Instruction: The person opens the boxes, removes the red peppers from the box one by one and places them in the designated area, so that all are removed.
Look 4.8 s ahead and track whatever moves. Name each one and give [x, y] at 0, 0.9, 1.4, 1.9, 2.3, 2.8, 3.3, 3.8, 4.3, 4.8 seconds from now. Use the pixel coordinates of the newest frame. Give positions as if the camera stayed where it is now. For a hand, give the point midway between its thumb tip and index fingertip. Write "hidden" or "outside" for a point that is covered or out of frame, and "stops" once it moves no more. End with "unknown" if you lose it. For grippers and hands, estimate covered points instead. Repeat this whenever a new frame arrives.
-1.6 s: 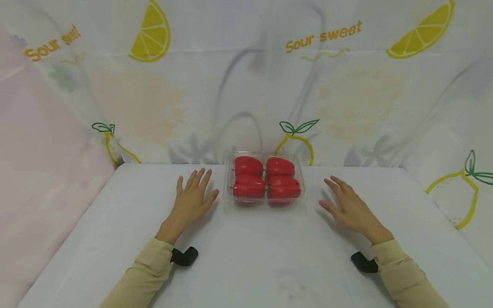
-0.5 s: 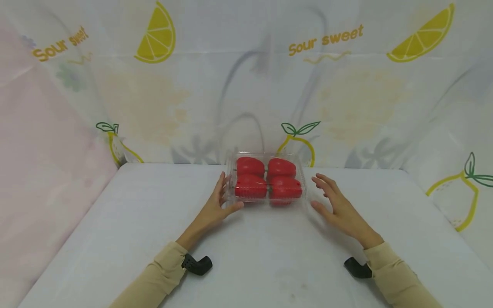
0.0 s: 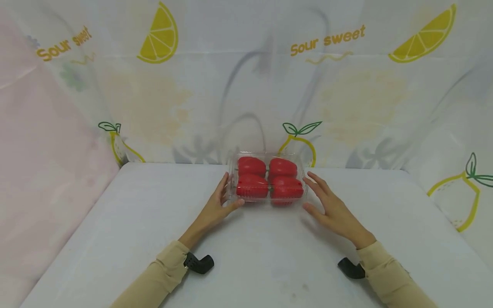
right hand: [300, 194] [291, 195] [290, 195] [291, 195] [292, 195] [293, 194] stops

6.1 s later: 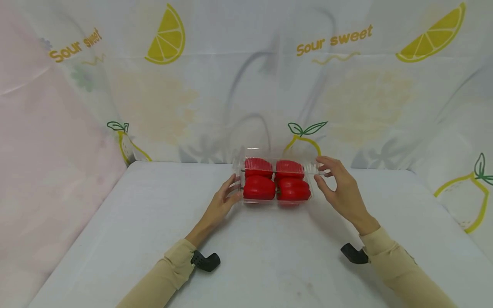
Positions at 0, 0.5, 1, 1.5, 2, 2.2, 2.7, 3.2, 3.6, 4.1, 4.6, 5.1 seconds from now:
clear plastic clamshell box: [276, 177] [277, 174] [276, 168] [275, 163] stops
right hand: [312, 171] [320, 156] [317, 137] [309, 137] [306, 147] [306, 149] [308, 160] [304, 170] [299, 178] [288, 189] stops

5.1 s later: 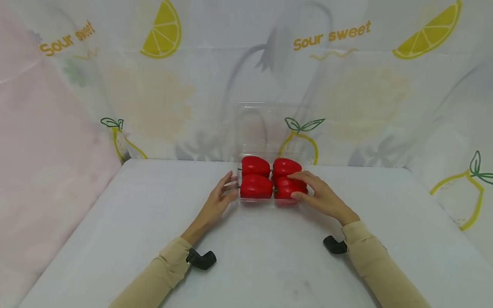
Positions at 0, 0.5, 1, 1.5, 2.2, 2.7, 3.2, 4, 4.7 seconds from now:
right hand: [286, 188] [286, 188] [287, 187] [285, 188] [284, 187] [283, 187] [288, 179] [289, 182] [293, 179]

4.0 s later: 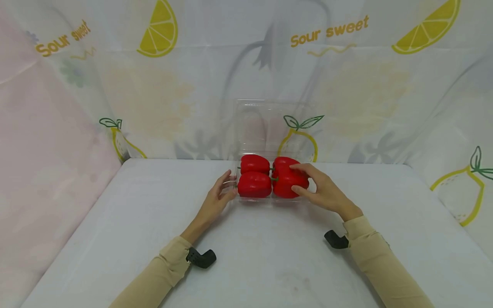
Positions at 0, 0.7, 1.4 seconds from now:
red bell pepper: [290, 183] [293, 178] [297, 172]
right hand: [288, 180] [291, 177] [298, 171]

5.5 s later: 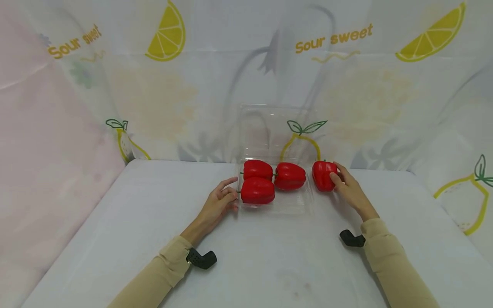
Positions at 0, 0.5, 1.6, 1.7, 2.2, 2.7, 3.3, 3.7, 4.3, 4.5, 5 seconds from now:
right hand: [330, 168] [330, 169] [332, 171] [332, 172] [332, 171] [339, 170] [339, 164] [329, 164] [318, 167] [313, 170] [302, 174]

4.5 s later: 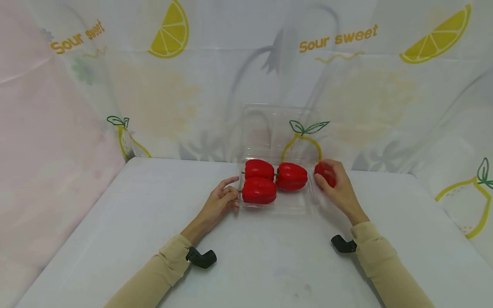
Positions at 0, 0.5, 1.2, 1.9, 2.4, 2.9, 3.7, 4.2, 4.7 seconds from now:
right hand: [315, 170] [304, 174] [294, 179] [284, 177] [283, 177] [283, 177] [284, 175] [285, 174] [288, 172]

